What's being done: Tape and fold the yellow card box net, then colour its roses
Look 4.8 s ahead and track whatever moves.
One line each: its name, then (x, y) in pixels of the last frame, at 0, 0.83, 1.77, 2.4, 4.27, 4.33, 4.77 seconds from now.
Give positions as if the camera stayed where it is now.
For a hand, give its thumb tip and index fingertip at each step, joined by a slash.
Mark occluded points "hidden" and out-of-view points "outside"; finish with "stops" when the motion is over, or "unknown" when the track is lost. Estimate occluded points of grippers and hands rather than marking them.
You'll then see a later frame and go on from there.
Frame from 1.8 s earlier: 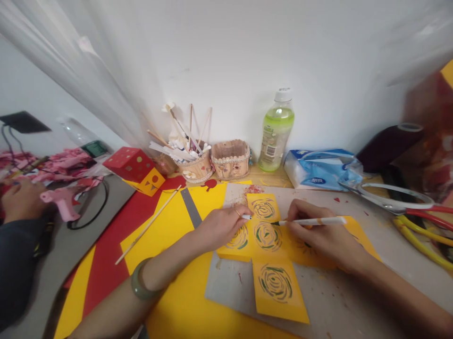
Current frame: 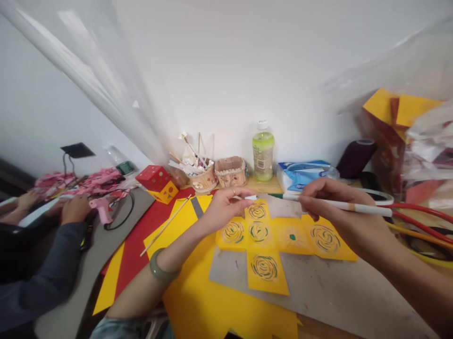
white dual-tip marker with green and peach bands: (330, 203) (371, 220) hidden (318, 194) (310, 208) (317, 217) (331, 228)
small white marker cap: (251, 198) (274, 207) (374, 187) (280, 205) hidden hidden hidden
left hand: (253, 202)/(256, 196) (275, 212)/(281, 206) (375, 189)/(390, 197) (283, 208)/(283, 201) (247, 196)/(241, 207) (247, 198)/(241, 208) (247, 201)/(247, 208)
right hand: (297, 196)/(305, 204) (320, 213)/(330, 220) unknown

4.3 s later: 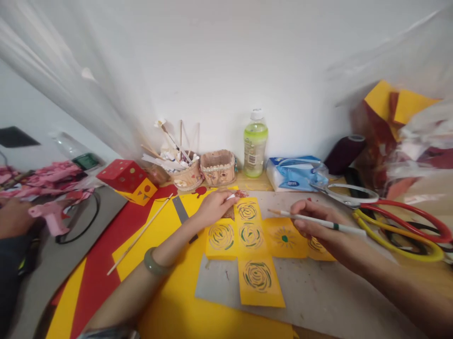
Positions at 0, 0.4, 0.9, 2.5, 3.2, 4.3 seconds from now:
white dual-tip marker with green and peach bands: (317, 221) (327, 231) (328, 236) (401, 242) (377, 251) (383, 251)
left hand: (238, 197)/(230, 209) (237, 200)/(237, 207) (238, 200)/(240, 201) (238, 201)/(238, 207) stops
right hand: (292, 220)/(293, 222) (295, 225)/(310, 232) (293, 228)/(310, 236) (339, 222)/(362, 233) (329, 236)/(351, 247) (331, 237)/(356, 249)

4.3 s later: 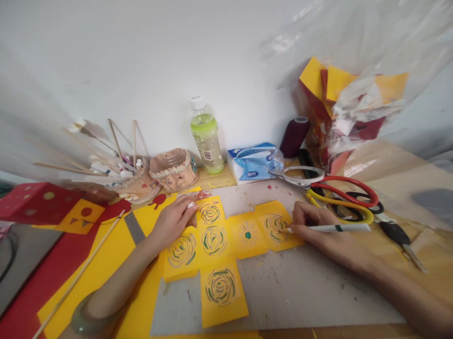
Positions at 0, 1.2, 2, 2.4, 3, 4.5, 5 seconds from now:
white dual-tip marker with green and peach bands: (327, 228) (329, 230) (336, 221) (325, 225) (322, 226) (328, 226) (330, 225)
right hand: (286, 223)/(307, 230) (289, 225)/(309, 231) (294, 213)/(309, 219) (287, 216)/(301, 224) (287, 217)/(301, 224) (289, 217)/(305, 225) (292, 218)/(308, 224)

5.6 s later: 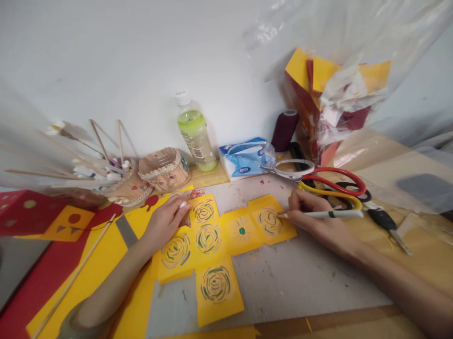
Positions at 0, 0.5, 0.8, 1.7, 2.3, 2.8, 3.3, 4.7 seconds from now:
white dual-tip marker with green and peach bands: (321, 215) (317, 204) (323, 210) (250, 227) (199, 250) (194, 252) (193, 254) (217, 216)
small white marker cap: (183, 204) (183, 205) (184, 205) (170, 201) (181, 201) (187, 204) (188, 205) (186, 208)
left hand: (188, 205)/(190, 212) (188, 205)/(189, 212) (189, 205)/(191, 210) (175, 201)/(177, 210) (184, 204)/(183, 204) (189, 209)/(185, 202) stops
right hand: (285, 211)/(302, 215) (292, 193)/(289, 197) (284, 203)/(279, 197) (210, 226)/(231, 235) (179, 253)/(189, 258) (175, 255)/(184, 260) (174, 256)/(183, 261) (186, 213)/(206, 219)

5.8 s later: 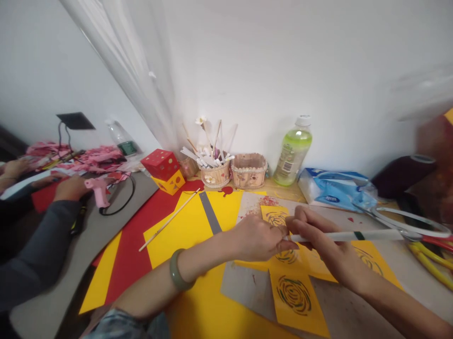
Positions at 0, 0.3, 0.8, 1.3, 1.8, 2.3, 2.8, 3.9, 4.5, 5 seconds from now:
white dual-tip marker with green and peach bands: (341, 236) (321, 196) (287, 209) (280, 207) (284, 199) (289, 204) (293, 205) (298, 208) stops
white dual-tip marker with red and orange bands: hidden hidden hidden hidden hidden hidden hidden (228, 125) (452, 241) (383, 293)
small white marker cap: (292, 238) (278, 201) hidden hidden hidden hidden hidden hidden hidden hidden
left hand: (294, 246)/(280, 232) (280, 215)/(271, 204) (234, 183)/(232, 185) (208, 156)/(221, 152) (215, 150)/(217, 150) (211, 152)/(212, 154) (213, 129)/(218, 125) (216, 104)/(217, 97) (311, 204)/(320, 202) (322, 287)/(284, 280)
right hand: (291, 218)/(307, 238) (301, 187)/(311, 202) (297, 206)/(295, 210) (291, 206)/(293, 210) (295, 203)/(297, 207) (298, 205)/(299, 210) (306, 209)/(308, 217) (308, 224)/(310, 236) outside/(433, 241) (354, 262)/(325, 271)

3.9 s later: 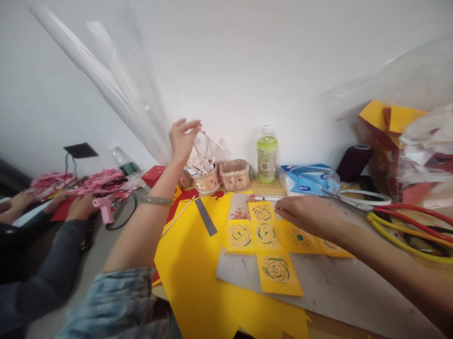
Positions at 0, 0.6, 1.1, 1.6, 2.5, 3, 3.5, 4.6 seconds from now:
white dual-tip marker with red and orange bands: (210, 138) (331, 191) (311, 236) (315, 224) (296, 234) (295, 236) (295, 236) (298, 238)
left hand: (199, 124)/(199, 119) (267, 187)/(272, 184) (271, 237)/(255, 245) (222, 196)/(226, 199) (252, 209)/(246, 213) stops
right hand: (282, 208)/(286, 219) (324, 176)/(324, 193) (298, 222)/(285, 235) (296, 217)/(300, 232) (276, 225)/(285, 236) (274, 228)/(283, 239) (274, 227)/(283, 238) (279, 228)/(290, 240)

